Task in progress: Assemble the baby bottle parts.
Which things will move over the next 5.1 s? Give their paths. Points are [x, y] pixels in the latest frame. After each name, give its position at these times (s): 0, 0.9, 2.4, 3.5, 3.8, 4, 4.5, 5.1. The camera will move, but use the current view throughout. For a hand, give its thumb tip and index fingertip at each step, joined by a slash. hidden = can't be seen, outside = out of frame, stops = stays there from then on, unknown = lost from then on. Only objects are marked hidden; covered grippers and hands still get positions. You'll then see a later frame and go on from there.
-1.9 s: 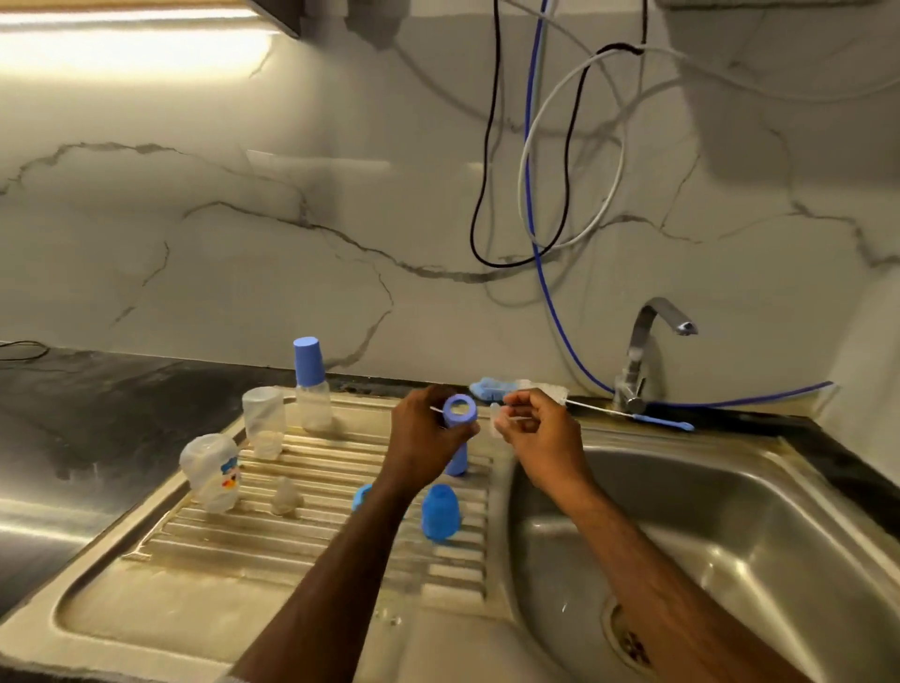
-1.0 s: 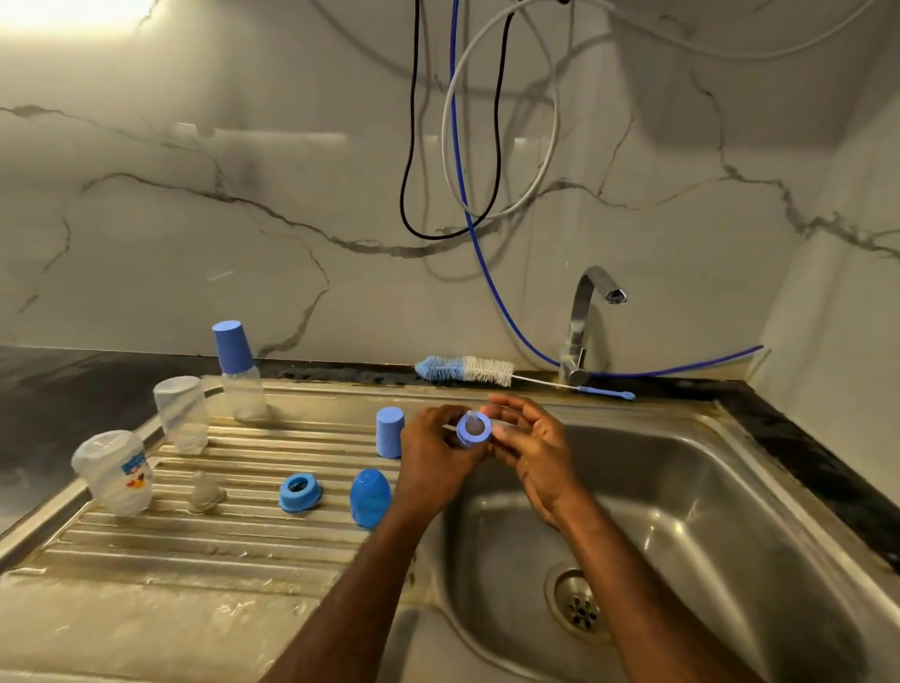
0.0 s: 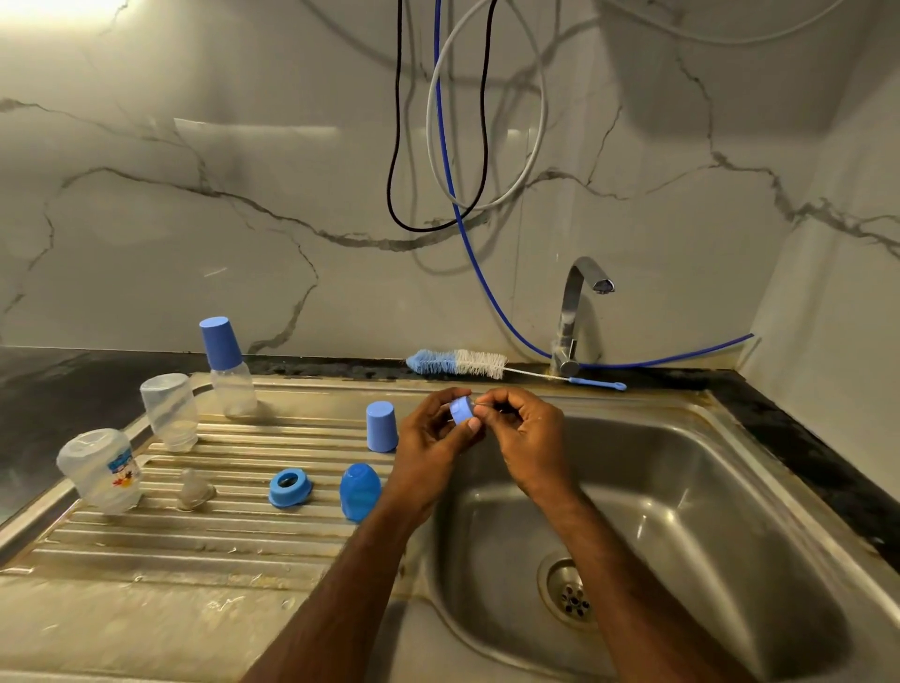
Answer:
lavender-blue screw ring: [461, 410] [473, 425] [463, 428] [410, 414] [315, 412] [271, 412] [278, 408] [468, 397]
clear silicone nipple: [474, 406] [479, 416] [475, 416] [418, 399] [316, 403] [271, 403] [277, 403] [492, 391]
plain clear baby bottle: [170, 411] [170, 411] [170, 411] [170, 411] [170, 411] [170, 411] [175, 416] [382, 364]
left hand: [477, 423]/[469, 395] [464, 414]/[478, 407] [450, 409]/[476, 413] [355, 355]/[360, 387] [191, 310]/[180, 320] [178, 351]/[155, 339] [196, 398]/[186, 368] [364, 364]/[358, 374]
right hand: [479, 407]/[478, 405] [480, 421]/[480, 408] [484, 431]/[483, 400] [399, 424]/[411, 388] [301, 430]/[311, 393] [256, 426]/[268, 394] [259, 424]/[274, 389] [469, 392]/[473, 395]

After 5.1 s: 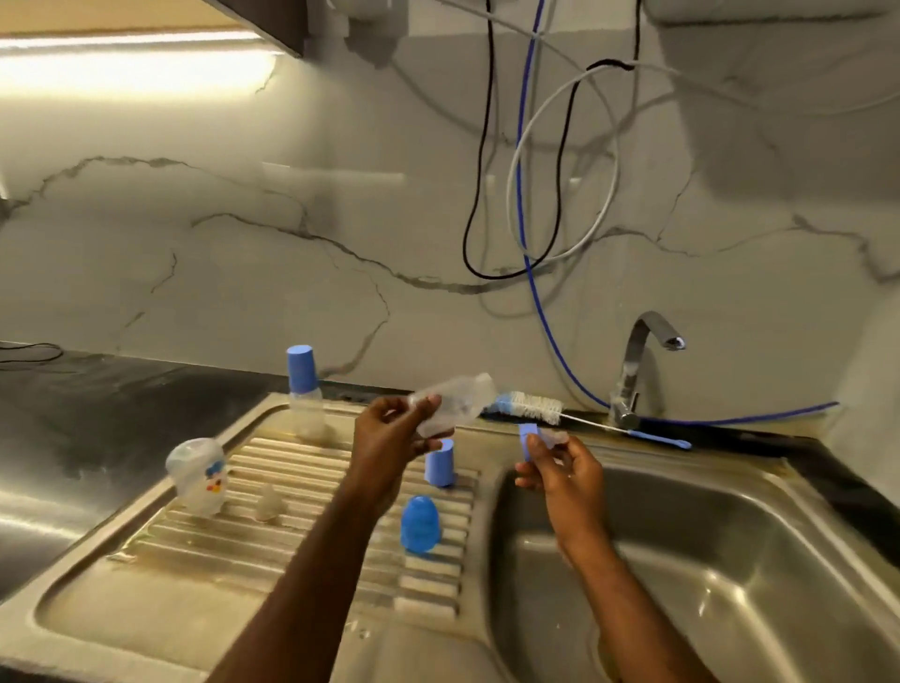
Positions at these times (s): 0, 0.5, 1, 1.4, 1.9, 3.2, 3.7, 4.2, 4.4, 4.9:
lavender-blue screw ring: [529, 441] [534, 447] [539, 475] [549, 442] [560, 443] [439, 404] [480, 436] [485, 435] [484, 426] [413, 396]
clear silicone nipple: [553, 438] [556, 444] [563, 443] [569, 442] [589, 432] [456, 396] hidden hidden hidden hidden
plain clear baby bottle: [451, 403] [488, 448] [492, 464] [500, 445] [518, 461] [403, 422] [439, 442] [445, 442] [447, 441] [403, 425]
lavender-blue bottle cap: [440, 463] [440, 463] hidden hidden hidden [439, 460] [511, 435] [509, 428] [510, 417] [422, 373]
left hand: [435, 401]/[426, 409] [478, 457]/[472, 429] [487, 483]/[477, 436] [493, 460]/[484, 427] [525, 490]/[501, 451] [413, 438]/[391, 406] [440, 460]/[429, 421] [451, 464]/[435, 422] [457, 467]/[438, 423] [381, 407]/[369, 405]
right hand: [530, 436]/[532, 439] [532, 452]/[541, 426] [543, 437]/[532, 482] [570, 426]/[546, 400] [573, 407]/[546, 408] [434, 455]/[446, 433] [515, 429]/[526, 424] [494, 432]/[518, 419] [490, 426]/[520, 402] [406, 401]/[433, 365]

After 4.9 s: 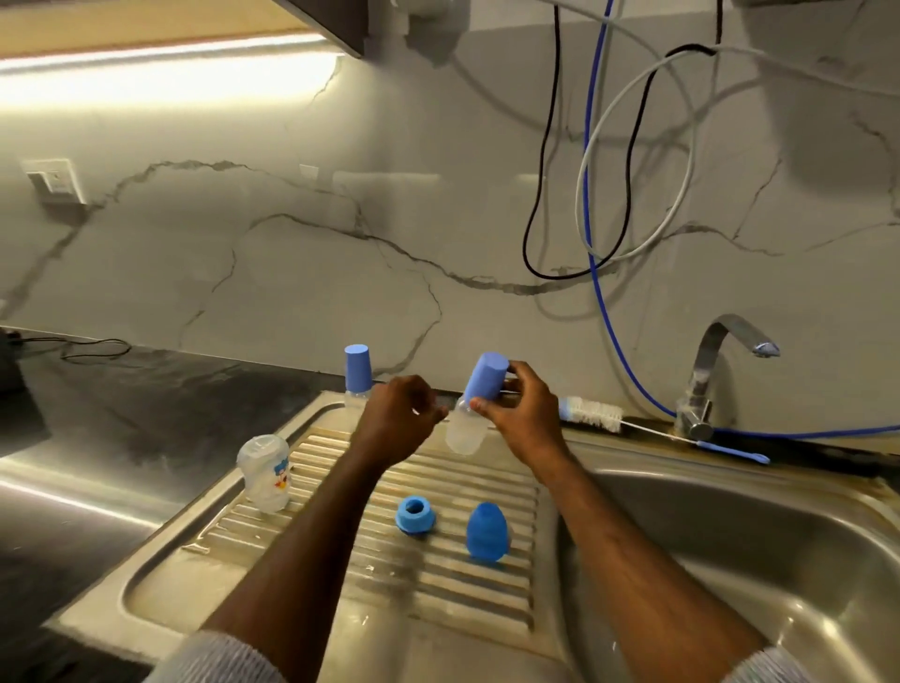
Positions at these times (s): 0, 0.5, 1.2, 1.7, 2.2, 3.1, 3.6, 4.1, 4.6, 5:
lavender-blue screw ring: [477, 399] [427, 393] stops
plain clear baby bottle: [467, 428] [428, 421] stops
lavender-blue bottle cap: [488, 376] [429, 370] stops
bright blue screw ring: [415, 515] [415, 515] [415, 515] [415, 515] [415, 515] [292, 519] [400, 470] [548, 457] [535, 457] [518, 460]
clear silicone nipple: [331, 502] [331, 502] [331, 502] [331, 502] [331, 502] [335, 492] [451, 448] [549, 452] [534, 450] [529, 457]
left hand: [444, 409]/[432, 407] [369, 421]/[362, 416] [361, 418]/[352, 421] [303, 428]/[292, 432] [329, 462]/[321, 464] [306, 543]/[304, 510] [419, 488]/[404, 453] [568, 480]/[554, 439] [548, 479]/[540, 433] [535, 483]/[530, 444]
right hand: [469, 404]/[495, 367] [420, 396]/[437, 362] [394, 449]/[398, 425] [316, 502]/[324, 479] [384, 533]/[382, 489] [325, 503]/[324, 481] [447, 458]/[441, 436] [553, 482]/[563, 449] [549, 468]/[558, 440] [534, 472]/[535, 430]

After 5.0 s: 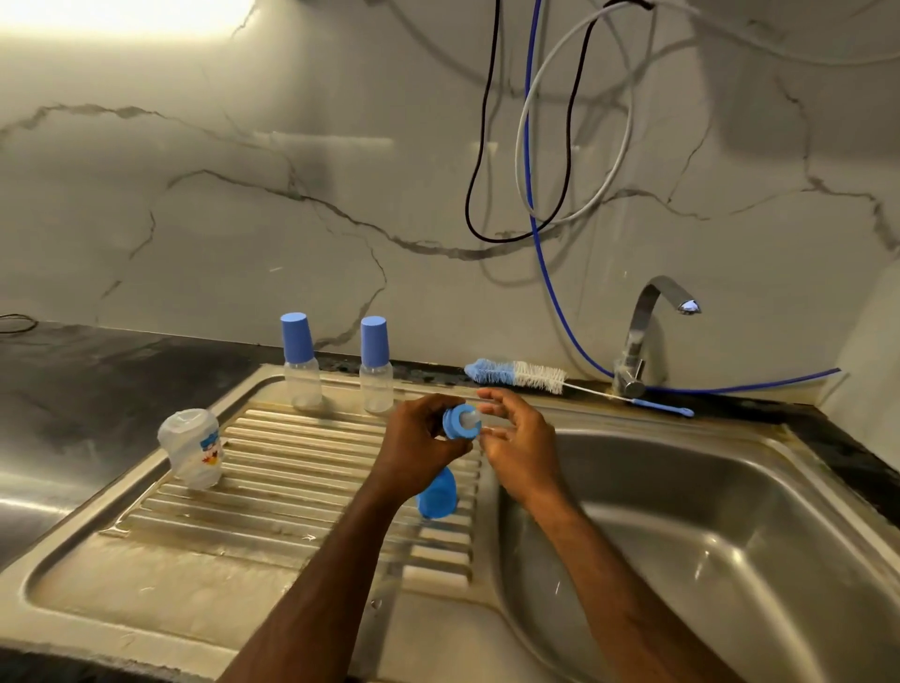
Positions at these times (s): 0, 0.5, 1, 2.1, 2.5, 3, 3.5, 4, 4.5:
bright blue screw ring: [460, 423] [461, 410] [458, 421] [454, 426] [445, 424] [445, 413] [442, 412] [353, 446] [340, 449]
clear silicone nipple: [471, 420] [478, 414] [476, 418] [469, 421] [467, 422] [459, 410] [464, 409] [378, 448] [359, 450]
cartoon-printed baby bottle: [191, 448] [191, 448] [191, 448] [191, 448] [191, 448] [191, 448] [191, 448] [201, 436] [210, 424]
left hand: [476, 444]/[471, 406] [471, 429]/[466, 389] [470, 433]/[471, 399] [453, 412]/[472, 408] [448, 392]/[464, 407] [445, 402]/[461, 394] [433, 384]/[460, 411] [258, 373]/[215, 376] [244, 433]/[203, 402]
right hand: [476, 434]/[476, 392] [475, 418]/[473, 410] [484, 414]/[482, 409] [467, 418]/[472, 406] [458, 430]/[456, 403] [467, 412]/[468, 400] [448, 427]/[459, 388] [331, 476]/[348, 425] [322, 475]/[329, 432]

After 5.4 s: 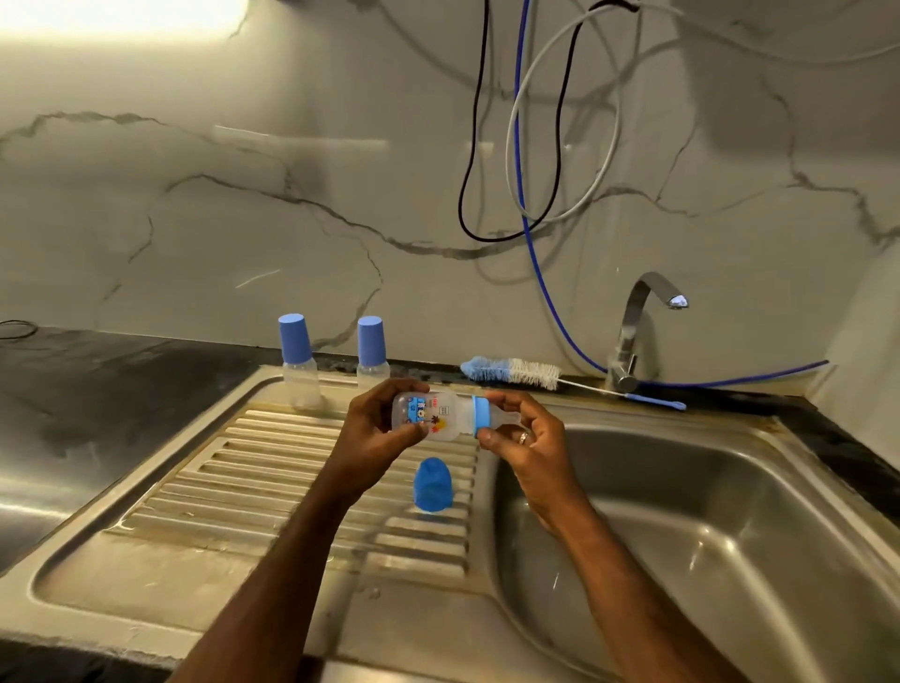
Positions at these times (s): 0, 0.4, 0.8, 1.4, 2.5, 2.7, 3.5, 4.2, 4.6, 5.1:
bright blue screw ring: [481, 415] [481, 424] [484, 427] [504, 425] [496, 425] [493, 428] [473, 415] [435, 400] [422, 403] [457, 425]
clear silicone nipple: [503, 417] [503, 424] [506, 427] hidden hidden hidden [497, 411] [453, 386] [440, 391] hidden
cartoon-printed baby bottle: [432, 414] [433, 424] [435, 426] [455, 426] [450, 427] [448, 430] [430, 426] [402, 418] [389, 418] [422, 435]
translucent blue dome cap: [433, 484] [433, 484] [433, 484] [433, 484] [433, 484] [433, 484] [433, 484] [433, 484] [449, 451] [483, 414]
left hand: [430, 424]/[425, 391] [453, 441]/[438, 399] [450, 448]/[440, 401] [472, 447]/[457, 400] [465, 449]/[455, 402] [464, 449]/[454, 406] [444, 421]/[449, 416] [428, 434]/[407, 399] [416, 435]/[395, 398] [446, 456]/[430, 411]
right hand: [479, 433]/[487, 397] [478, 443]/[482, 403] [481, 438]/[482, 408] [509, 381]/[499, 398] [495, 391]/[499, 434] [490, 397]/[494, 399] [471, 427]/[471, 399] [439, 450]/[468, 414] [437, 464]/[451, 425] [476, 418]/[494, 396]

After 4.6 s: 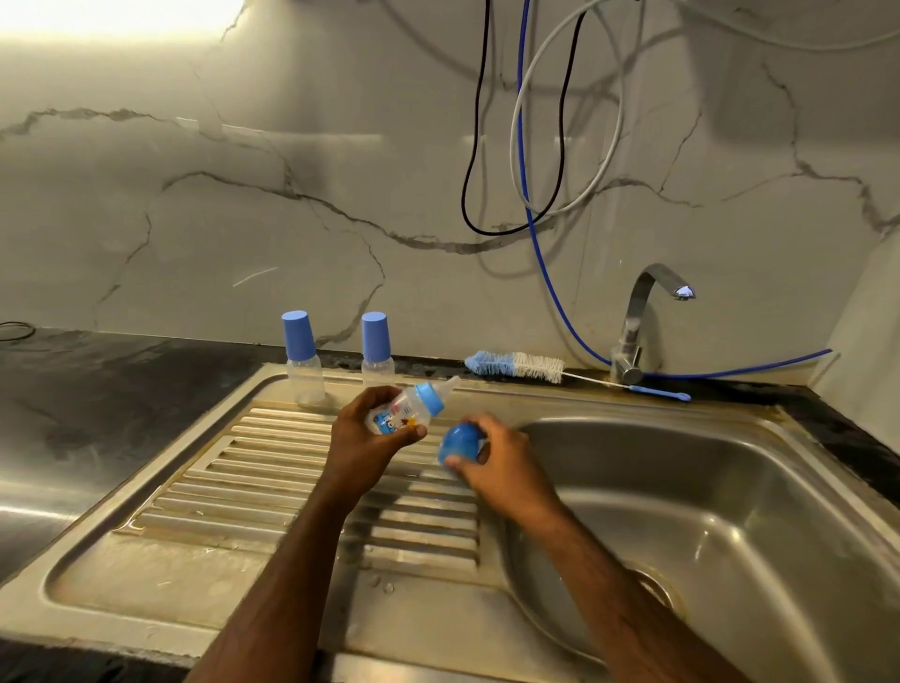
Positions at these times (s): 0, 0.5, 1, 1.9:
bright blue screw ring: [429, 399] [465, 419] [465, 415] [465, 376]
cartoon-printed baby bottle: [397, 414] [430, 430] [432, 426] [458, 397]
translucent blue dome cap: [460, 445] [493, 407] [483, 406] [469, 357]
left hand: [424, 430]/[402, 394] [454, 451]/[437, 406] [460, 443]/[441, 404] [423, 416]/[414, 397]
right hand: [446, 459]/[458, 419] [485, 412]/[502, 389] [473, 413]/[491, 389] [452, 391]/[473, 351]

